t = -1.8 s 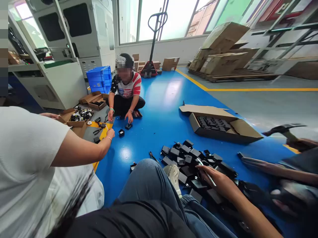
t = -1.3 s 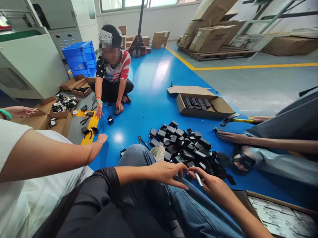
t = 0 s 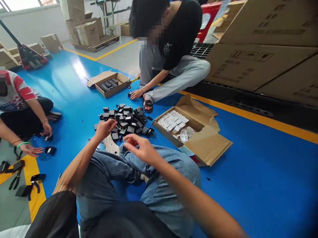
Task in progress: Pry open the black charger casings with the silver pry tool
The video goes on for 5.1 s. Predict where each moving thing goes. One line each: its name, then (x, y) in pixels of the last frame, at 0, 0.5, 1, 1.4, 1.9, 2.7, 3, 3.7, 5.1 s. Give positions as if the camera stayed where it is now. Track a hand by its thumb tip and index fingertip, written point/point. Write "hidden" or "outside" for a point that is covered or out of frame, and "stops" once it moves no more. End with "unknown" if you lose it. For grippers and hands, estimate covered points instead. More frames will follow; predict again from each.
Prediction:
silver pry tool: (117, 126) (136, 133) (132, 136) (136, 141) (142, 147) (139, 152) (138, 152) stops
black charger casing: hidden hidden (102, 136) (91, 128) (112, 146) (119, 151) stops
left hand: (116, 123)/(116, 124) (108, 129)/(109, 126) (104, 139)/(105, 133) (94, 133)/(89, 123) (118, 150)/(109, 139) (123, 155)/(117, 143) (124, 156)/(118, 143) (121, 155)/(118, 142) (119, 154)/(120, 143)
right hand: (122, 144)/(120, 142) (132, 134)/(132, 136) (130, 137)/(126, 133) (129, 137)/(130, 138) (132, 142)/(128, 140) (126, 149)/(126, 148) (126, 149)/(126, 149) (126, 147)/(126, 148) (125, 148)/(127, 152)

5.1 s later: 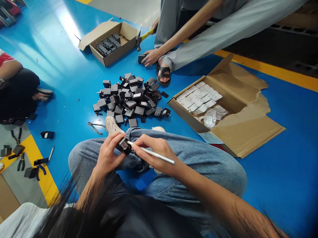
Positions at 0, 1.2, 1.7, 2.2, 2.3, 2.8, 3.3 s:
silver pry tool: (152, 153) (154, 155) (150, 141) (148, 132) (147, 133) hidden hidden
left hand: (124, 148)/(125, 135) (120, 145)/(118, 134) (134, 151)/(118, 134) (129, 148)/(125, 132) (128, 146)/(125, 132) (130, 149)/(126, 130) (132, 152)/(124, 132)

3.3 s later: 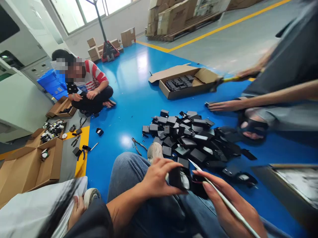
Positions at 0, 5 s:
black charger casing: (182, 180) (173, 169)
left hand: (183, 192)/(180, 164) (176, 181)/(171, 159)

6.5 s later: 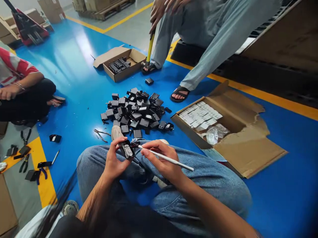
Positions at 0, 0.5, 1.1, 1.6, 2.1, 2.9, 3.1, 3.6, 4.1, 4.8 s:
silver pry tool: (166, 159) (160, 174) (156, 179) (153, 178) (155, 179) (146, 171) (152, 177) (153, 176) (153, 178) (179, 176)
black charger casing: (127, 149) (129, 152) (128, 151) (128, 151) (128, 151) (130, 155) (132, 156) (128, 150) (128, 151) (124, 148)
left hand: (132, 156)/(124, 141) (135, 157)/(127, 144) (133, 157)/(127, 145) (134, 157)/(127, 145) (134, 157)/(126, 144) (140, 161)/(130, 146) (136, 160)/(131, 147) (135, 157)/(129, 145) (133, 157)/(133, 146) (131, 153)/(124, 138)
right hand: (142, 149)/(141, 149) (137, 159)/(137, 160) (134, 161)/(135, 164) (134, 161)/(134, 164) (134, 160)/(134, 164) (134, 166)/(131, 165) (133, 164)/(133, 165) (135, 159)/(135, 163) (137, 159)/(136, 164) (149, 151)/(150, 156)

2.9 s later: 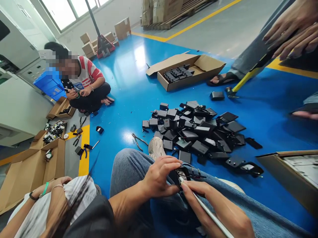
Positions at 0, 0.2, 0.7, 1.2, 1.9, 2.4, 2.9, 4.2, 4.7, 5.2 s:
silver pry tool: (208, 210) (220, 225) (222, 225) (219, 227) outside (241, 198) (211, 176) (244, 213) (230, 206) (228, 199)
black charger casing: (181, 177) (184, 180) (173, 170) (173, 171) (167, 164) (118, 139) (108, 131) (105, 127) (105, 127) hidden
black charger casing: hidden hidden hidden hidden hidden hidden (124, 163) (161, 155) (180, 163) (187, 164)
left hand: (192, 191)/(184, 167) (188, 188)/(186, 169) (184, 183)/(182, 165) (182, 182)/(189, 169) (178, 175)/(174, 154) (124, 142)/(116, 132) (109, 130)/(106, 129) (166, 166)/(168, 142) (209, 188)/(195, 148) (185, 161)/(188, 152)
right hand: (187, 193)/(183, 190) (187, 190)/(185, 191) (192, 186)/(191, 191) (193, 186)/(189, 193) (221, 188)/(222, 195) (210, 171)/(214, 170) (193, 165)/(194, 164) (206, 179)/(199, 165) (199, 181)/(208, 160) (200, 177)/(214, 161)

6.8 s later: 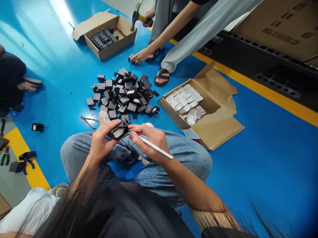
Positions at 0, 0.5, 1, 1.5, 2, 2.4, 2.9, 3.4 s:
silver pry tool: (153, 146) (153, 140) (150, 135) (151, 135) (147, 134) (162, 135) (165, 146) (162, 146)
black charger casing: (119, 130) (120, 132) (120, 132) (119, 133) (118, 133) (119, 133) (122, 140) (122, 140)
left hand: (121, 134)/(120, 122) (120, 134)/(123, 123) (118, 134)/(123, 125) (124, 137)/(123, 126) (124, 138)/(124, 127) (124, 138)/(124, 127) (128, 148)/(130, 133) (128, 149)/(129, 133)
right hand: (133, 132)/(131, 134) (131, 129)/(133, 136) (131, 130)/(133, 136) (132, 130)/(135, 138) (131, 131)/(135, 137) (138, 129)/(143, 138) (134, 138)/(137, 144) (133, 139)/(136, 144)

